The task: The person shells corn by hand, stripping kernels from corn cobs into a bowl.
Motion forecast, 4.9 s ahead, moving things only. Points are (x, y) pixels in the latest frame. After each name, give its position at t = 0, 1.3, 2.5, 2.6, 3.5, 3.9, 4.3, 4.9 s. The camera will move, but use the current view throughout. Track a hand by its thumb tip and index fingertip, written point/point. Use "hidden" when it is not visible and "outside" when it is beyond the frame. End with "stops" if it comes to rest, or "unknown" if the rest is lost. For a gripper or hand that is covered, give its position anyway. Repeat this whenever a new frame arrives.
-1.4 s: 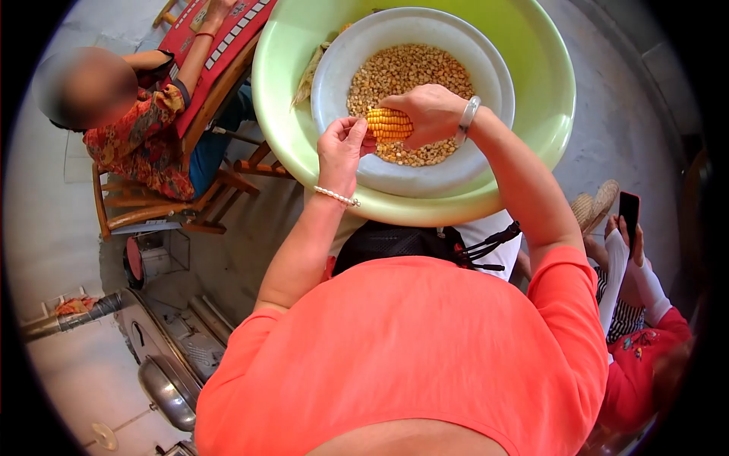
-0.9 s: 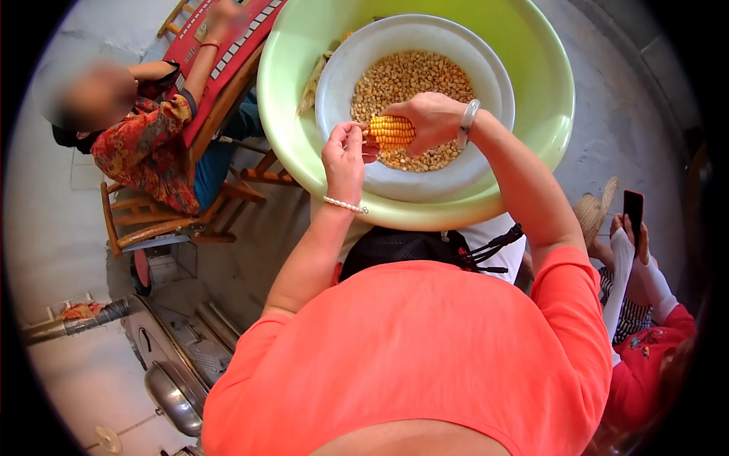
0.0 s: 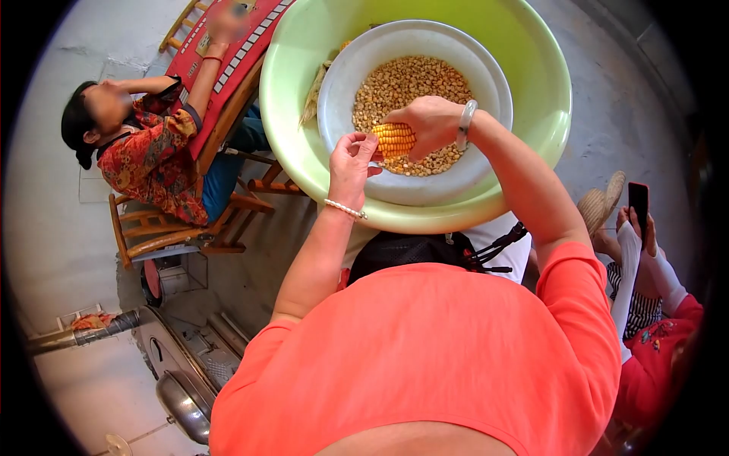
left hand: (372, 134)/(370, 136) (350, 135)/(355, 133) (370, 139)/(366, 135) (368, 140)/(365, 136) (368, 131)/(369, 134) (358, 129)/(363, 132) (363, 133)/(363, 133) (365, 131)/(373, 133)

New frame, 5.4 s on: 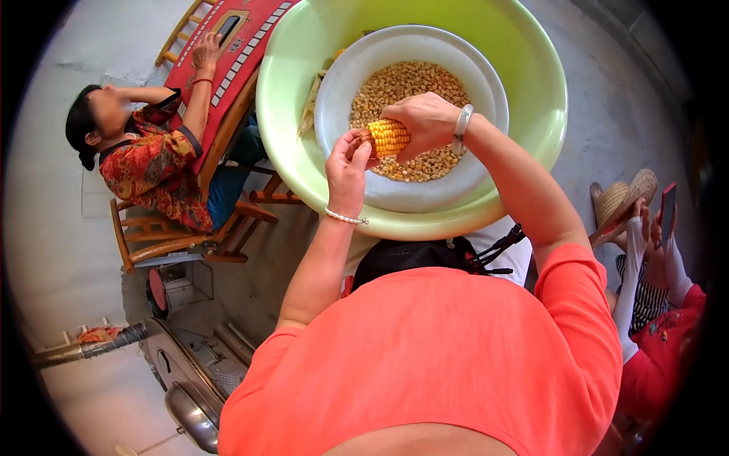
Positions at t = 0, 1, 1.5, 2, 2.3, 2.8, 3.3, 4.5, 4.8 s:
left hand: (364, 140)/(363, 130) (369, 142)/(367, 135) (372, 149)/(369, 142) (368, 137)/(370, 140) (369, 139)/(377, 141) (361, 139)/(375, 143) (366, 141)/(379, 144) (367, 139)/(369, 134) (367, 141)/(364, 130)
right hand: (408, 155)/(390, 123) (410, 157)/(399, 131) (413, 159)/(405, 135) (410, 157)/(399, 134) (409, 156)/(397, 134) (409, 159)/(396, 136) (408, 161)/(388, 131) (408, 158)/(395, 134) (408, 157)/(395, 133)

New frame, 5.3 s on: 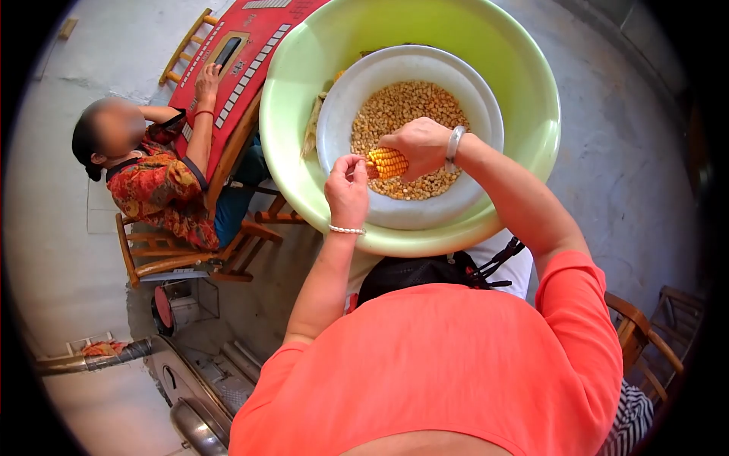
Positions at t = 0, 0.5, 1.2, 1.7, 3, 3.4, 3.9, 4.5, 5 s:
left hand: (363, 162)/(361, 159) (361, 154)/(370, 161) (364, 158)/(380, 162) (369, 163)/(364, 155) (363, 156)/(383, 165) (364, 154)/(379, 159) (370, 157)/(367, 141) (371, 154)/(373, 154) (369, 151)/(374, 151)
right hand: (407, 177)/(395, 155) (406, 174)/(393, 151) (408, 171)/(391, 152) (406, 173)/(391, 151) (407, 171)/(382, 150) (405, 173)/(383, 147) (405, 170)/(387, 141) (403, 162)/(394, 145) (407, 162)/(394, 143)

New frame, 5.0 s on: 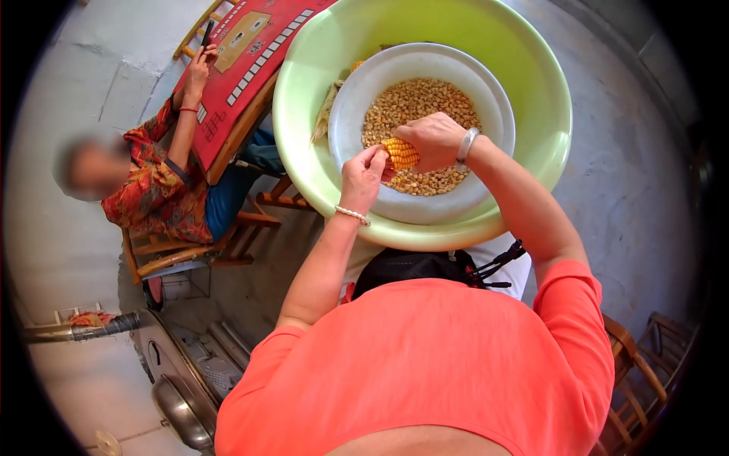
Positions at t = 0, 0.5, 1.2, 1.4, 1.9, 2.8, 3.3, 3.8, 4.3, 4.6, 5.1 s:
left hand: (384, 149)/(387, 148) (381, 147)/(381, 142) (384, 143)/(381, 144) (388, 147)/(384, 148) (390, 154)/(387, 152) (389, 160)/(392, 154) (382, 148)/(391, 167) (382, 151)/(392, 167) (383, 156)/(378, 152) (386, 158)/(381, 155) (368, 153)/(365, 152)

